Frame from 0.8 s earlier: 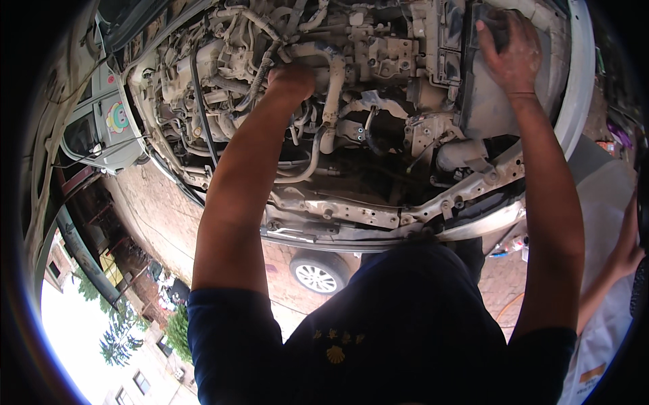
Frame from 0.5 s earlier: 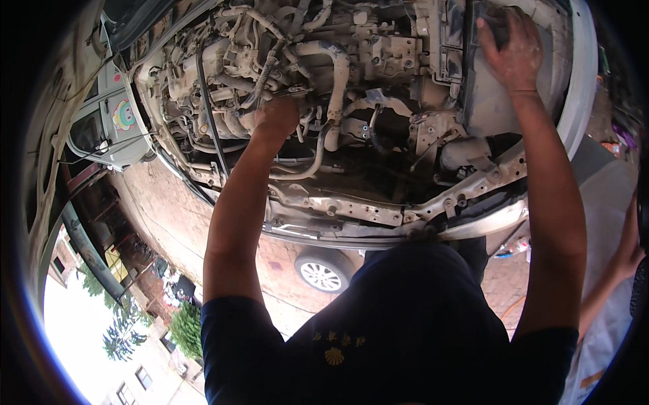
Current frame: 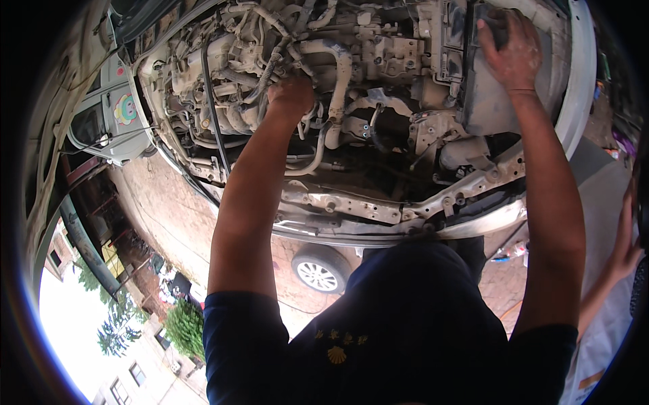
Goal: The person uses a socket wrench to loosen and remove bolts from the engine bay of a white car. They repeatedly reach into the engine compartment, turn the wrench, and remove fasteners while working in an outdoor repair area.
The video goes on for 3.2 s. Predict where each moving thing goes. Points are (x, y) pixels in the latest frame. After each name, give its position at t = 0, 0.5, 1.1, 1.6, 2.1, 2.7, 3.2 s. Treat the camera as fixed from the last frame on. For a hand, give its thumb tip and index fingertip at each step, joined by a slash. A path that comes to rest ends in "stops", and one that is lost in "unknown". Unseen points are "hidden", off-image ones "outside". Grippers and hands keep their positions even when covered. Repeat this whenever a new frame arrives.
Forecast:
metal socket wrench: (294, 78) (289, 110) (298, 141) hidden hidden hidden hidden
left hand: (301, 98)/(300, 95) (309, 123)/(308, 119) (306, 153)/(306, 154) (310, 146)/(309, 145) (317, 143)/(313, 142) (319, 138)/(313, 139) (320, 144)/(315, 141)

